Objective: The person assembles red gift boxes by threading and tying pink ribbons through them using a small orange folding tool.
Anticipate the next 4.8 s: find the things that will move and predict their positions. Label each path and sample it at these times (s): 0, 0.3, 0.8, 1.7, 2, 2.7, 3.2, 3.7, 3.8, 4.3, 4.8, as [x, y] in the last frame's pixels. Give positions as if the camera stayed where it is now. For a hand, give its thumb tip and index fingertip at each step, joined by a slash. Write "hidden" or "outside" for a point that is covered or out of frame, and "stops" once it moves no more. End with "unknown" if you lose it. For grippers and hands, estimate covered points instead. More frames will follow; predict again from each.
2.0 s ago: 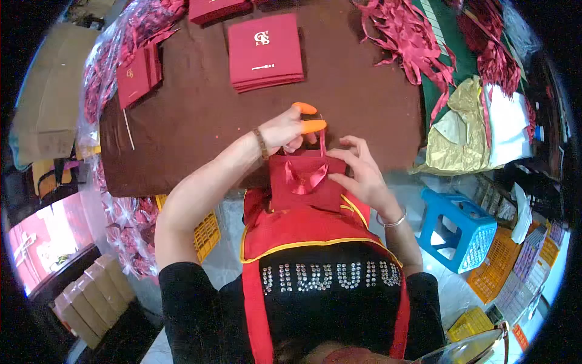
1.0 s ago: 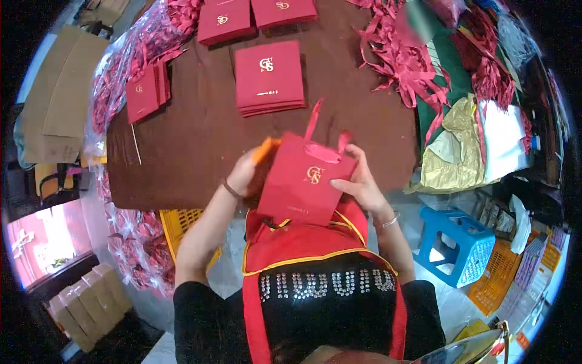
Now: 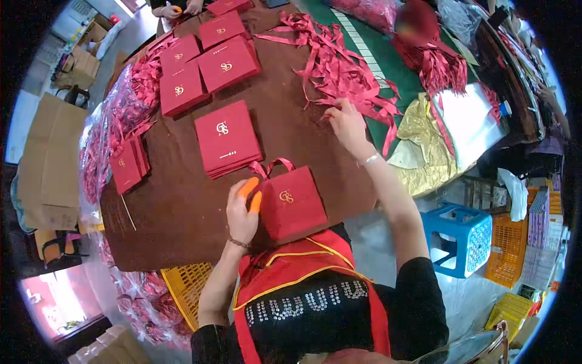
red gift bag with ribbon handles: [290, 203] [299, 207] [299, 207] [291, 205] [289, 221] [292, 235] [301, 237] [305, 237] [305, 236] [310, 243] [306, 242]
pink satin ribbon: [328, 113] [311, 146] [294, 184] [261, 208] hidden hidden hidden hidden hidden hidden hidden
left hand: [255, 194]/[251, 181] [288, 188]/[284, 165] [265, 219]/[270, 210] [264, 201]/[262, 197] [263, 216]/[261, 212] [268, 224]/[266, 222] [295, 228]/[293, 226] [300, 224]/[296, 222] [301, 223]/[297, 221] [305, 225]/[301, 224] [306, 230]/[304, 224]
right hand: [333, 117]/[330, 112] [305, 181]/[301, 178] [276, 224]/[267, 221] [300, 178]/[298, 169] [301, 202]/[297, 190] [313, 222]/[311, 216] [314, 215]/[312, 217] [316, 214]/[313, 218] [316, 215]/[313, 218] [316, 226]/[318, 217] [315, 229]/[316, 219]

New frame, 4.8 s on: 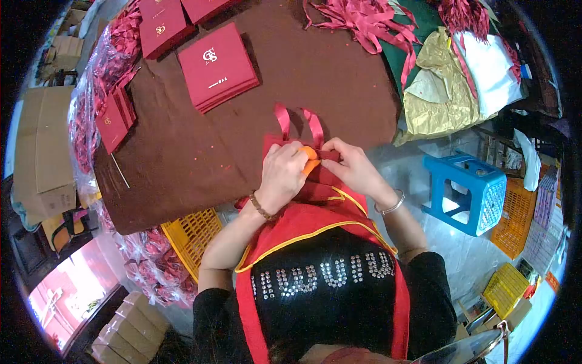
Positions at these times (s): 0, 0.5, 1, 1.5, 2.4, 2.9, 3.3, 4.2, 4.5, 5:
red gift bag with ribbon handles: [314, 178] [307, 180] [294, 181] [292, 180] [296, 172] [295, 162] [293, 169] [294, 174] [304, 176] [299, 172]
pink satin ribbon: hidden hidden [282, 185] [282, 186] [294, 177] [296, 165] [283, 163] [256, 157] [276, 154] [284, 159]
left hand: [313, 164]/[311, 156] [307, 160]/[298, 151] [296, 147]/[295, 146] [296, 155]/[297, 156] [310, 111]/[304, 113] [272, 173]/[264, 161] [261, 181]/[256, 170] [203, 143]/[201, 123] [229, 129]/[232, 113] [255, 158]/[255, 149]
right hand: [325, 162]/[326, 150] [323, 165]/[318, 151] [318, 169]/[312, 159] [318, 170]/[313, 161] [326, 156]/[326, 150] [326, 134]/[321, 123] [294, 128]/[287, 121] [290, 151]/[286, 142] [295, 142]/[295, 138] [295, 142]/[294, 136]

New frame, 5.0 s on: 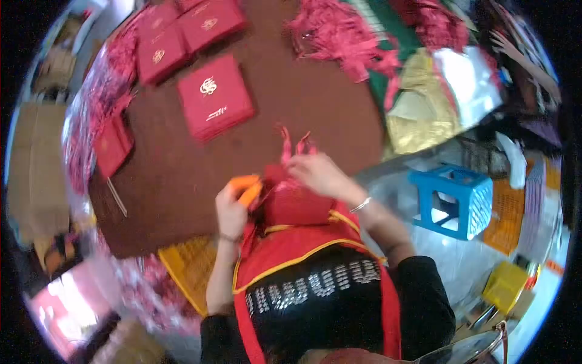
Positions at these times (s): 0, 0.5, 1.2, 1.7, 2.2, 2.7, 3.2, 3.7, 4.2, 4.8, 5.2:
red gift bag with ribbon handles: [296, 197] [295, 200] [297, 200] [300, 201] [297, 200] [299, 202] [300, 203] [297, 207] [299, 213] [297, 215] [291, 225]
pink satin ribbon: [282, 187] [290, 187] [295, 188] [295, 190] [294, 190] [296, 190] [296, 194] [296, 199] [286, 209] [278, 210] [269, 218]
left hand: [255, 186]/[255, 178] [268, 187]/[264, 181] [273, 181]/[270, 178] [276, 184]/[276, 180] [271, 181]/[265, 172] [277, 184]/[274, 178] [279, 187]/[279, 180] [279, 185]/[277, 178] [277, 191]/[269, 179] [272, 187]/[270, 181] [270, 197]/[274, 195]
right hand: [292, 170]/[290, 164] [292, 170]/[290, 165] [294, 171]/[291, 169] [292, 175]/[286, 169] [294, 174]/[289, 170] [294, 177]/[288, 172] [292, 179]/[288, 175] [290, 181]/[285, 176] [289, 188]/[283, 180] [290, 190]/[288, 183] [285, 210]/[281, 204]

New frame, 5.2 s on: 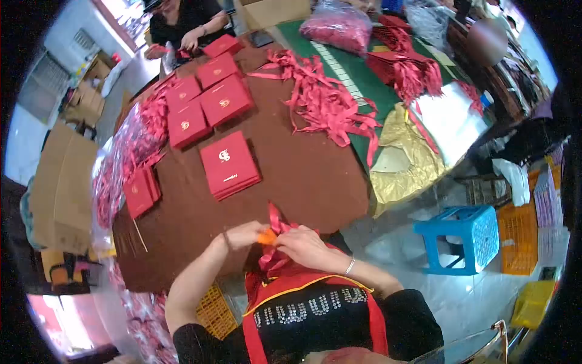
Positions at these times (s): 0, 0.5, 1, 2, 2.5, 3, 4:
red gift bag with ribbon handles: [286, 265] [282, 258] [290, 250] [289, 257] [283, 253] [278, 247] [136, 190]
pink satin ribbon: [269, 260] [271, 261] [289, 250] [285, 261] [282, 257] [274, 227] hidden
left hand: [270, 242]/[274, 242] [275, 237]/[277, 234] [264, 217]/[269, 215] [268, 217]/[272, 216] [280, 224]/[281, 228] [248, 164]/[248, 156] [124, 200]/[114, 185]
right hand: [280, 250]/[277, 245] [280, 244]/[279, 240] [312, 227]/[317, 205] [305, 260]/[301, 255] [302, 258]/[299, 248] [292, 247]/[284, 233] [273, 223]/[272, 213]

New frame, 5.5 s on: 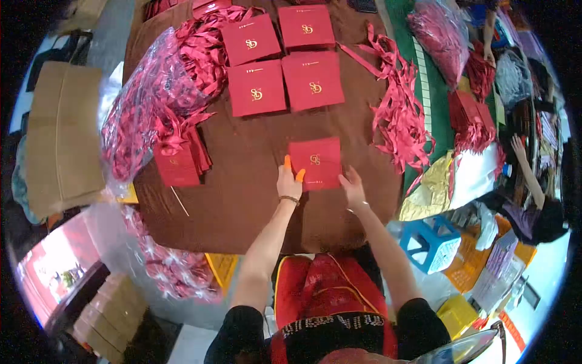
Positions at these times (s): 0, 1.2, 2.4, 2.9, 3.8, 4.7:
flat red gift bag with gold logo: [316, 163] [399, 263] [409, 337] [424, 328] [420, 302] [400, 335]
pink satin ribbon: hidden hidden hidden hidden [397, 162] [427, 310]
left hand: [302, 170]/[287, 156] [357, 272]/[354, 255] [405, 304]/[408, 297] [422, 290]/[425, 282] [395, 148]/[402, 141] [433, 323]/[428, 314]
right hand: [339, 176]/[345, 165] [424, 261]/[419, 239] [438, 319]/[440, 315] [443, 322]/[447, 308] [414, 293]/[411, 287] [439, 308]/[420, 288]

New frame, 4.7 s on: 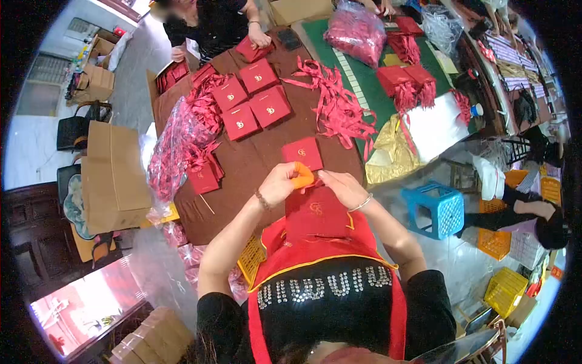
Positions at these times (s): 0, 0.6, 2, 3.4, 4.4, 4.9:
flat red gift bag with gold logo: [316, 212] [325, 212] [296, 212] [327, 209] [329, 214] [317, 217]
pink satin ribbon: [314, 179] [329, 176] [292, 183] hidden [325, 192] [309, 205]
left hand: [311, 179]/[311, 179] [324, 177]/[322, 172] [291, 173]/[294, 169] [320, 192]/[319, 188] [321, 194]/[319, 185] [318, 193]/[315, 189]
right hand: [323, 177]/[319, 177] [332, 167]/[327, 174] [317, 190]/[317, 187] [335, 190]/[334, 183] [336, 196]/[335, 189] [332, 203]/[330, 197]

